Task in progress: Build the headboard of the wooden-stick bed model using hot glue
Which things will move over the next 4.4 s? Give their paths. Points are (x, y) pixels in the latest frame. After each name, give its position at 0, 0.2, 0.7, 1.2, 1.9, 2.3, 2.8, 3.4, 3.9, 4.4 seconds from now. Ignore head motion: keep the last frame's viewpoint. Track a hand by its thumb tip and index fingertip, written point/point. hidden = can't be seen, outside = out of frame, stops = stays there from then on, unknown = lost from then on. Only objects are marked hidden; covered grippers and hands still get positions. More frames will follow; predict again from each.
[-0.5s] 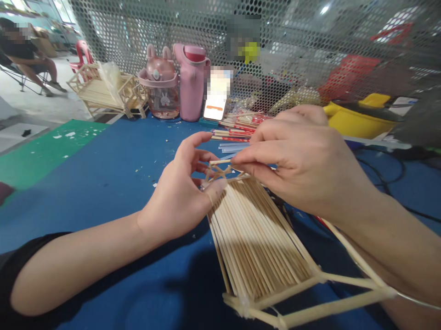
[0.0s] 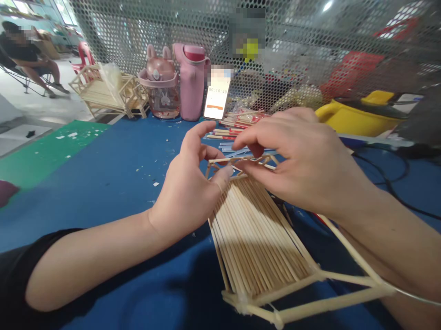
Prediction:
wooden-stick bed model: (262, 238) (261, 239) (261, 238) (261, 239) (257, 231) (257, 231) (257, 231) (263, 234) (262, 232) (256, 226)
left hand: (227, 168)/(218, 126) (226, 167)/(219, 126) (230, 166)/(221, 126) (231, 169)/(223, 126) (229, 190)/(213, 133) (181, 144)/(168, 116) (163, 128)/(156, 125) (225, 186)/(214, 174) (217, 179)/(212, 176) (219, 183)/(214, 196)
right hand: (243, 156)/(237, 152) (258, 156)/(236, 143) (242, 158)/(232, 157) (236, 158)/(234, 163) (235, 163)/(232, 147) (375, 53)/(334, 44) unknown

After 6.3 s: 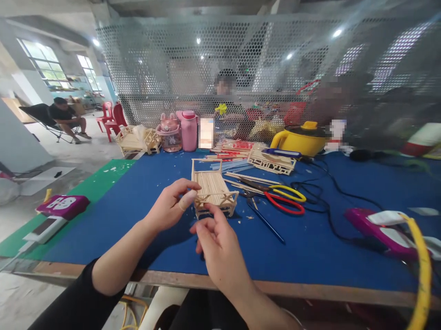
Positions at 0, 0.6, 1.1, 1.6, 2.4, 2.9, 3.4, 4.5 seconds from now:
wooden-stick bed model: (213, 190) (212, 188) (212, 187) (213, 186) (211, 192) (210, 207) (212, 214) (213, 211)
left hand: (198, 192)/(201, 190) (197, 197)/(198, 191) (206, 198)/(211, 186) (207, 191)/(210, 192) (184, 159)/(195, 170) (150, 135)/(175, 150) (196, 187)/(183, 173) (197, 178)/(186, 163)
right hand: (199, 221)/(200, 204) (237, 232)/(230, 229) (227, 181)/(224, 181) (219, 197)/(214, 196) (227, 175)/(223, 164) (226, 227)/(226, 228) (222, 242)/(207, 216) (205, 174)/(197, 176)

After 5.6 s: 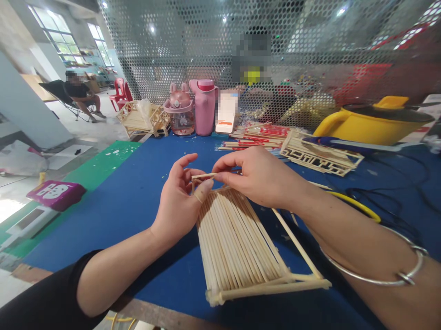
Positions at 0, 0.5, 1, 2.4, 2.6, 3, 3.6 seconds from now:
blue hot glue gun: (341, 145) (341, 145) (341, 145) (297, 180) (294, 179) (289, 178) (289, 178)
left hand: (214, 180)/(198, 156) (212, 182)/(195, 159) (217, 189)/(199, 163) (211, 182)/(197, 158) stops
right hand: (217, 174)/(213, 180) (233, 150)/(231, 126) (359, 120)/(347, 124) (272, 193)/(266, 173) (268, 189)/(262, 176) (269, 188)/(263, 185) (269, 189)/(263, 186)

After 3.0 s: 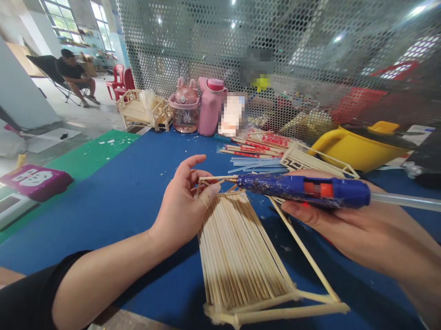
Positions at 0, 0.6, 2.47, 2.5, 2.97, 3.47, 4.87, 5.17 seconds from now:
wooden-stick bed model: (243, 249) (242, 250) (243, 246) (243, 247) (245, 248) (252, 249) (244, 247) (244, 247)
blue hot glue gun: (307, 190) (305, 191) (333, 159) (333, 159) (337, 162) stops
left hand: (219, 185)/(206, 158) (218, 185)/(205, 158) (216, 184)/(205, 160) (217, 184)/(205, 160) (218, 187)/(204, 160) (223, 188)/(213, 150) (217, 193)/(205, 158) (217, 190)/(203, 151)
right hand: (284, 198)/(276, 194) (284, 200)/(277, 195) (333, 157)/(331, 159) (331, 157)/(329, 158) (338, 161)/(342, 144) unknown

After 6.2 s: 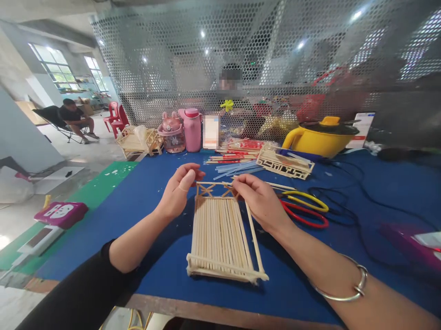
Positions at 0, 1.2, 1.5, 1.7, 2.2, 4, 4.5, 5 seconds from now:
wooden-stick bed model: (221, 234) (221, 234) (221, 234) (221, 235) (221, 229) (222, 225) stops
left hand: (194, 171)/(199, 169) (213, 189)/(201, 162) (202, 181)/(192, 158) (185, 168)/(188, 163) (207, 195)/(208, 191) (207, 192)/(203, 176) (212, 181)/(201, 164) (209, 185)/(205, 175)
right hand: (233, 181)/(232, 188) (234, 182)/(232, 190) (236, 182)/(232, 187) (250, 177)/(236, 180) (247, 179)/(236, 182) (246, 181)/(230, 185) (243, 181)/(228, 180) (242, 186)/(234, 176)

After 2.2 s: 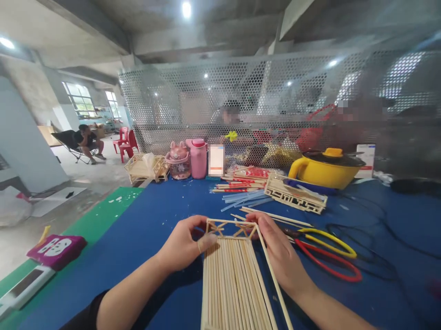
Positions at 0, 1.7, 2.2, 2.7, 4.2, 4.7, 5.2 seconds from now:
wooden-stick bed model: (234, 282) (235, 275) (235, 277) (234, 272) (232, 275) (233, 262) (220, 262)
left hand: (216, 236)/(217, 229) (216, 231)/(211, 211) (221, 219)/(209, 199) (218, 223)/(213, 210) (209, 238)/(213, 232) (209, 226)/(213, 226) (207, 221)/(208, 220)
right hand: (260, 219)/(246, 220) (258, 221)/(240, 222) (255, 221)/(239, 217) (254, 225)/(244, 211) (238, 231)/(234, 229) (241, 219)/(239, 225) (275, 205)/(274, 220)

